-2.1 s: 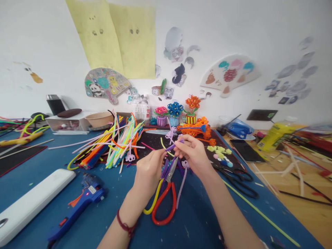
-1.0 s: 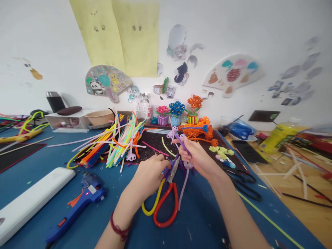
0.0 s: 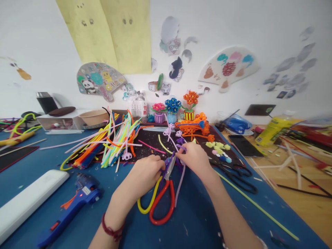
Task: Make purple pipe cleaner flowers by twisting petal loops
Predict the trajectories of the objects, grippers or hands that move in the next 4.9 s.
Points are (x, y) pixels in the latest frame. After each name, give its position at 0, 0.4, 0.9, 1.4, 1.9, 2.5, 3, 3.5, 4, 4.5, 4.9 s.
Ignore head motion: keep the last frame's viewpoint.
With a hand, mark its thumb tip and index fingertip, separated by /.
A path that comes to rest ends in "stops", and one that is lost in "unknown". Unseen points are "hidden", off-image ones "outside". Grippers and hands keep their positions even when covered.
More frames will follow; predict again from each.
bundle of purple pipe cleaners: (168, 165) (168, 161) (167, 159) (167, 157) (170, 158) (173, 155) (174, 165) (177, 190) (179, 189) (173, 179) (168, 162)
single purple pipe cleaner: (183, 148) (185, 144) (186, 144) (185, 143) (186, 144) (187, 147) (187, 145) (188, 151) (185, 143) (178, 147) (173, 166)
lilac pipe cleaner flower with long stem: (181, 180) (181, 180) (181, 180) (181, 181) (189, 188) (184, 183) stops
left hand: (157, 171)/(163, 172) (153, 168)/(158, 164) (155, 165)/(158, 164) (157, 158)/(160, 158) (159, 159)/(158, 159) (165, 162)/(170, 152) (168, 159)/(169, 159) (183, 178)/(178, 181) (184, 181)/(179, 183) (179, 174)/(175, 179) (170, 156)/(168, 164)
right hand: (180, 154)/(182, 156) (179, 159)/(181, 161) (181, 160)/(181, 159) (182, 159)/(183, 158) (181, 165)/(183, 160) (183, 156)/(181, 157) (174, 154)/(178, 156) (187, 134)/(184, 135) (182, 135)/(175, 134) (179, 137)/(173, 143) (170, 150)/(175, 160)

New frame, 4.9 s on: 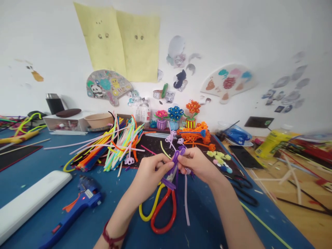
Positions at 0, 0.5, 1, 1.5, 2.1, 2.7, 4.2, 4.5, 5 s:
bundle of purple pipe cleaners: (173, 168) (171, 167) (170, 158) (170, 162) (173, 163) (184, 151) (183, 148) (181, 147) (180, 147)
single purple pipe cleaner: (177, 173) hidden hidden hidden hidden (181, 174) (172, 154) (170, 154) (168, 154)
left hand: (174, 163)/(171, 170) (170, 160)/(166, 171) (166, 155)/(167, 159) (172, 160)/(170, 159) (174, 158)/(168, 163) (174, 166)/(173, 169) (166, 161)/(164, 165) (163, 160)/(162, 163) (162, 159)/(161, 163)
right hand: (175, 157)/(178, 167) (169, 156)/(174, 170) (169, 154)/(173, 166) (169, 155)/(174, 165) (171, 154)/(176, 168) (178, 149)/(183, 157) stops

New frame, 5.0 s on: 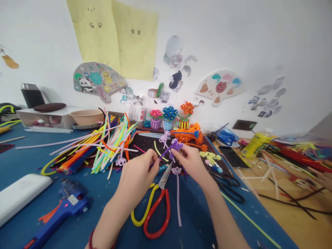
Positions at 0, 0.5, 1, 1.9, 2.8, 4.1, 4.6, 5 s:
bundle of purple pipe cleaners: (174, 148) (171, 148) (166, 151) (169, 155) (169, 155) (170, 155) (169, 156) (168, 150)
right hand: (172, 150)/(175, 157) (169, 152)/(173, 158) (165, 156)/(168, 160) (168, 153)/(168, 158) (170, 153)/(171, 161) (172, 151)/(172, 159) (170, 156)/(172, 164) (167, 151)/(167, 147)

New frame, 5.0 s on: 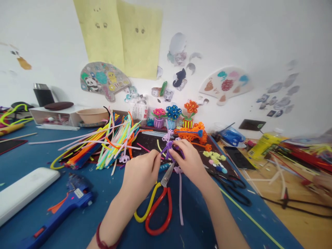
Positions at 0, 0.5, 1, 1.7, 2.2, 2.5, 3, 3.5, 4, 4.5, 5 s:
bundle of purple pipe cleaners: (171, 149) (169, 150) (172, 153) (171, 152) (168, 150) (165, 150) (166, 151) (164, 153) (167, 150) (168, 152) (162, 150)
left hand: (159, 156)/(157, 163) (161, 157)/(164, 148) (160, 156)/(165, 147) (159, 157)/(163, 148) (158, 158)/(162, 147) (160, 158)/(164, 147) (159, 159)/(166, 148) (159, 161)/(165, 149) (159, 159)/(165, 148) (158, 159)/(165, 148) (164, 152)/(164, 154)
right hand: (170, 149)/(170, 145) (166, 153)/(168, 156) (171, 151)/(168, 158) (166, 157)/(164, 155) (166, 152)/(167, 149) (166, 152)/(166, 150) (165, 153)/(166, 153) (166, 153)/(165, 153) (168, 151)/(165, 149) (167, 151)/(163, 150) (163, 155)/(158, 152)

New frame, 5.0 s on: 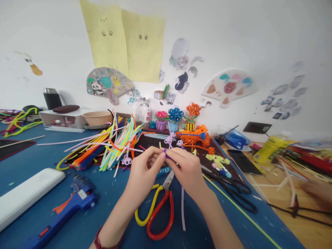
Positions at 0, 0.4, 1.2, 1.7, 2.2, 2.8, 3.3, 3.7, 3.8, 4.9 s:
bundle of purple pipe cleaners: (165, 153) (163, 153) (166, 152) (166, 153) (167, 154) (165, 157) (165, 159) (167, 162) (165, 163) (173, 169)
left hand: (167, 155)/(167, 157) (165, 155)/(164, 162) (167, 159)/(167, 158) (166, 160)/(168, 158) (166, 160)/(167, 150) (163, 162)/(169, 152) (156, 164)/(164, 158) (158, 165)/(165, 166) (159, 166)/(163, 171) (175, 173)/(173, 178)
right hand: (166, 157)/(161, 154) (164, 159)/(162, 160) (170, 155)/(165, 160) (169, 156)/(166, 161) (169, 157)/(168, 163) (167, 159)/(166, 163) (168, 159)/(165, 163) (170, 160)/(168, 167) (170, 162)/(168, 169) (172, 169)/(179, 178)

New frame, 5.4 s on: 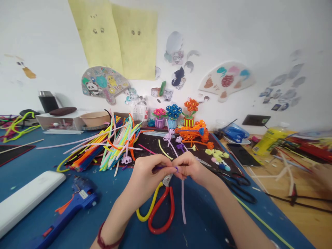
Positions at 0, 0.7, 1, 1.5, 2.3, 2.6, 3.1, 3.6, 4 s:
bundle of purple pipe cleaners: (175, 168) (175, 167) (174, 164) (173, 162) (177, 166) (179, 164) (173, 160) (179, 166) (184, 169)
left hand: (176, 169)/(172, 173) (175, 169)/(173, 173) (174, 166)/(172, 170) (175, 162)/(172, 172) (170, 166)/(174, 174) (175, 167)/(177, 172) (172, 160)/(170, 170) (172, 167)/(175, 173) (170, 168)/(176, 173)
right hand: (173, 169)/(181, 181) (171, 168)/(181, 178) (173, 165)/(180, 177) (179, 159)/(177, 172) (175, 164)/(177, 180) (173, 167)/(174, 169) (177, 156)/(172, 163) (174, 170)/(175, 176) (178, 162)/(181, 179)

